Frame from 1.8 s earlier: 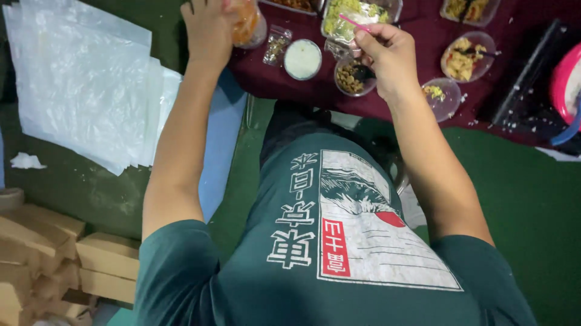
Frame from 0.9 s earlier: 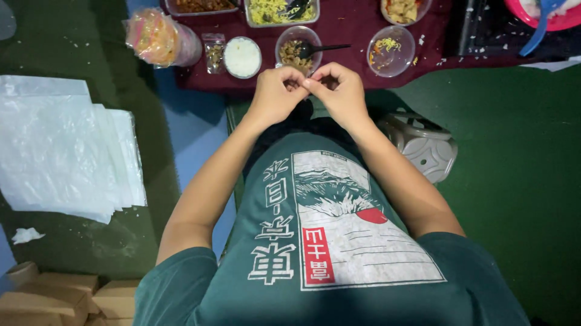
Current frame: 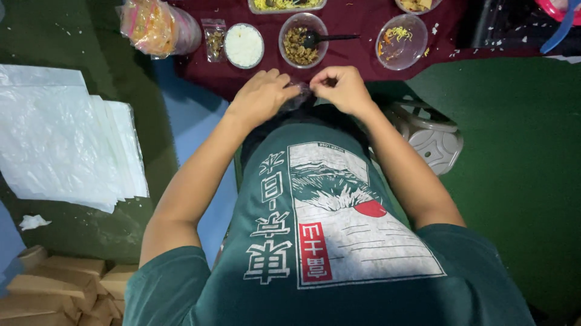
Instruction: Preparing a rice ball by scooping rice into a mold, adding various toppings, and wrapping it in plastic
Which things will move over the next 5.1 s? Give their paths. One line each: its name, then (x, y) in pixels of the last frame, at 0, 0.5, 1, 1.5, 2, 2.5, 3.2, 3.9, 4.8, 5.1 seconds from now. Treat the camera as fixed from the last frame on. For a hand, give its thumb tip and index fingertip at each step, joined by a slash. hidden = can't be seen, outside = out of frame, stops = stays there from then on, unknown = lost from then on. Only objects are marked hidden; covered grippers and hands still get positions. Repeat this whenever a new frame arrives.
small clear zip bag for yellow noodles: (298, 96) (271, 79) (264, 63) (272, 32) (276, 18) (277, 30) (242, 0) hidden hidden hidden
round clear tub of brown topping: (303, 41) (321, 41) outside stops
black plastic spoon: (325, 38) (341, 42) outside stops
left hand: (287, 93)/(294, 94) (268, 73)/(270, 69) (259, 57)/(256, 56) (267, 37)/(270, 32) (267, 24)/(266, 24) (266, 36)/(267, 38) (239, 5)/(235, 6) (224, 12)/(234, 1) outside outside
right hand: (313, 88)/(313, 83) (334, 62)/(333, 64) (346, 24)/(340, 31) (284, 33)/(278, 28) (297, 25)/(286, 11) (312, 2)/outside outside outside outside outside

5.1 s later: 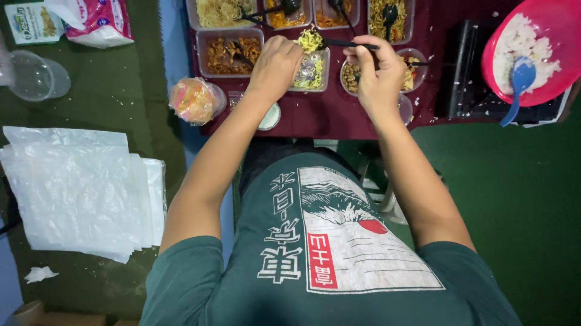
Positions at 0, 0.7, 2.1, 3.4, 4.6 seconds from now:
black plastic fork: (341, 43) (327, 45) (311, 53) (317, 78) (335, 61)
left hand: (302, 55)/(297, 58) (295, 58)/(299, 51) (282, 76)/(286, 78) (274, 69)/(272, 71) (298, 69)/(296, 72)
right hand: (363, 46)/(356, 40) (337, 44)/(334, 41) (326, 50)/(322, 49) (330, 73)/(326, 74) (352, 62)/(345, 58)

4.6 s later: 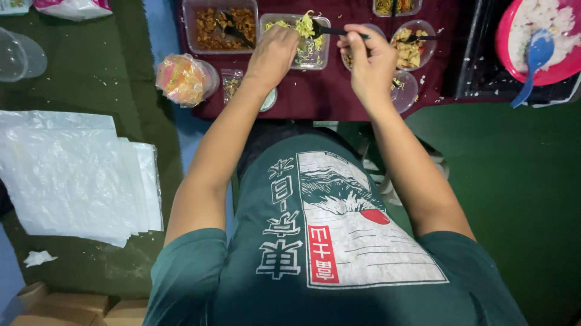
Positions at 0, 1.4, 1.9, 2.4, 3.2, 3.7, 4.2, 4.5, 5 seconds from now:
black plastic fork: (334, 32) (324, 33) (315, 52) (335, 32) (311, 33) (307, 35) (311, 26) (306, 31) (305, 34)
left hand: (295, 42)/(292, 45) (264, 53)/(273, 51) (256, 52)/(268, 46) (280, 42)/(272, 50) (280, 46)/(283, 43) (279, 44)/(281, 45) (278, 45)/(280, 46) (274, 47)/(284, 43) (283, 47)/(286, 39)
right hand: (353, 33)/(345, 29) (339, 35)/(334, 30) (335, 46)/(329, 46) (361, 29)/(352, 30) (327, 40)/(322, 35) (323, 38)/(315, 37) (337, 29)/(329, 26) (325, 34)/(318, 31) (319, 36)/(314, 33)

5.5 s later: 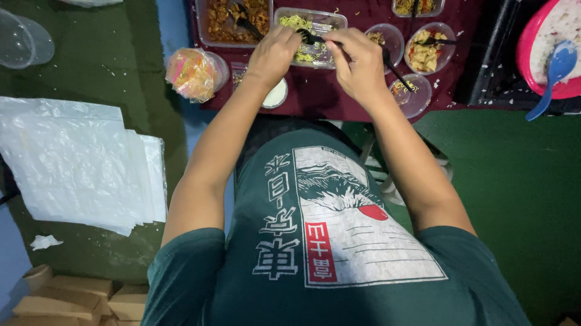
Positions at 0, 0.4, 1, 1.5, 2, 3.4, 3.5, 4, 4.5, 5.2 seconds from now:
small clear zip bag for yellow noodles: hidden hidden hidden hidden (281, 30) (349, 135) (345, 140) (313, 136) (241, 120) (263, 89)
round plastic cup of white rice: (275, 92) (275, 92) (275, 92) (275, 92) (275, 92) (275, 92) (275, 92) (275, 92) (275, 92) (301, 87)
black plastic fork: (318, 39) (312, 40) (326, 34) (336, 32) (335, 57) (328, 55) stops
left hand: (289, 47)/(297, 39) (296, 46)/(303, 37) (299, 44)/(307, 37) (290, 52)/(300, 40) (289, 26)/(286, 28) (348, 132)/(348, 131) (341, 136)/(339, 140) (313, 130)/(312, 125) (231, 115)/(235, 116) (253, 85)/(250, 78)
right hand: (330, 42)/(324, 38) (318, 48)/(314, 37) (343, 28)/(335, 28) (355, 28)/(349, 28) (349, 60)/(349, 56) (354, 132)/(353, 134) (352, 137)/(352, 140) (320, 136)/(321, 127) (283, 111)/(298, 78) (298, 104)/(304, 65)

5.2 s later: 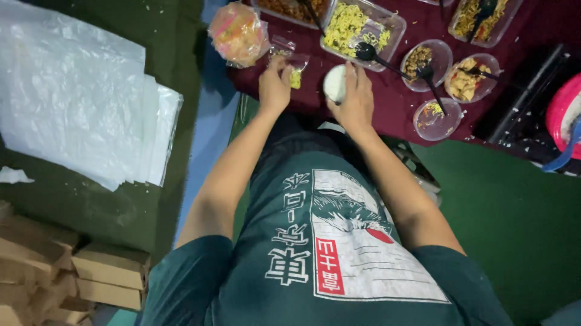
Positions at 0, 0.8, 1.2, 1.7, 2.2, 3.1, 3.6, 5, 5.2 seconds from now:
small clear zip bag for yellow noodles: (295, 74) (294, 74) (294, 74) (322, 80) (198, 148) (101, 195) (90, 189) (78, 197) (66, 213)
small zip bag of brown topping: (279, 52) hidden hidden (304, 85) (196, 172) (95, 208) (81, 205) (30, 265) (30, 265)
round plastic cup of white rice: (340, 84) (351, 85) (355, 95) (372, 96) (270, 128) (81, 139) (80, 116) (85, 114) (85, 114)
left hand: (288, 68)/(286, 59) (277, 53)/(287, 51) (282, 54)/(290, 54) (310, 82)/(304, 81) (188, 164)/(193, 165) (85, 198)/(96, 199) (83, 202)/(89, 206) unknown
right hand: (329, 100)/(348, 62) (332, 103)/(366, 67) (342, 109)/(368, 78) (359, 112)/(388, 70) (277, 140)/(266, 96) (108, 151)/(59, 115) (117, 130)/(53, 93) (81, 220)/(75, 218) (66, 241)/(52, 241)

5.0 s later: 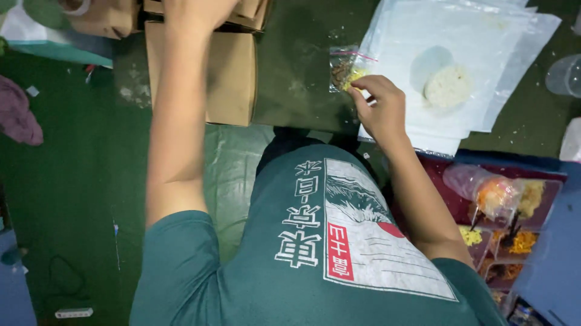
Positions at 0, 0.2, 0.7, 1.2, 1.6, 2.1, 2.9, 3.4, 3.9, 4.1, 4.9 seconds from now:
small clear zip bag for yellow noodles: (358, 72) (361, 78) (357, 89) (357, 89) (357, 89) (361, 81) (369, 66) (347, 36) stops
small zip bag of brown topping: (340, 71) (340, 71) (340, 71) (340, 71) (340, 71) (349, 73) (363, 56) (331, 32) (329, 28) stops
round plastic cup of white rice: (448, 87) (448, 87) (448, 87) (448, 87) (448, 87) (448, 87) (448, 87) (448, 87) (448, 87) (448, 87) (459, 87)
brown cardboard meal box: hidden hidden (343, 32) (327, 44) (319, 50) (297, 45) (307, 53) (313, 62) (309, 63) (302, 57) (304, 50)
right hand: (347, 88)/(352, 84) (338, 87)/(342, 74) (359, 48)/(360, 41) (380, 46)/(371, 42) (377, 60)/(369, 52) (340, 74)/(360, 48) (370, 51)/(374, 50) (358, 33)/(365, 16) unknown

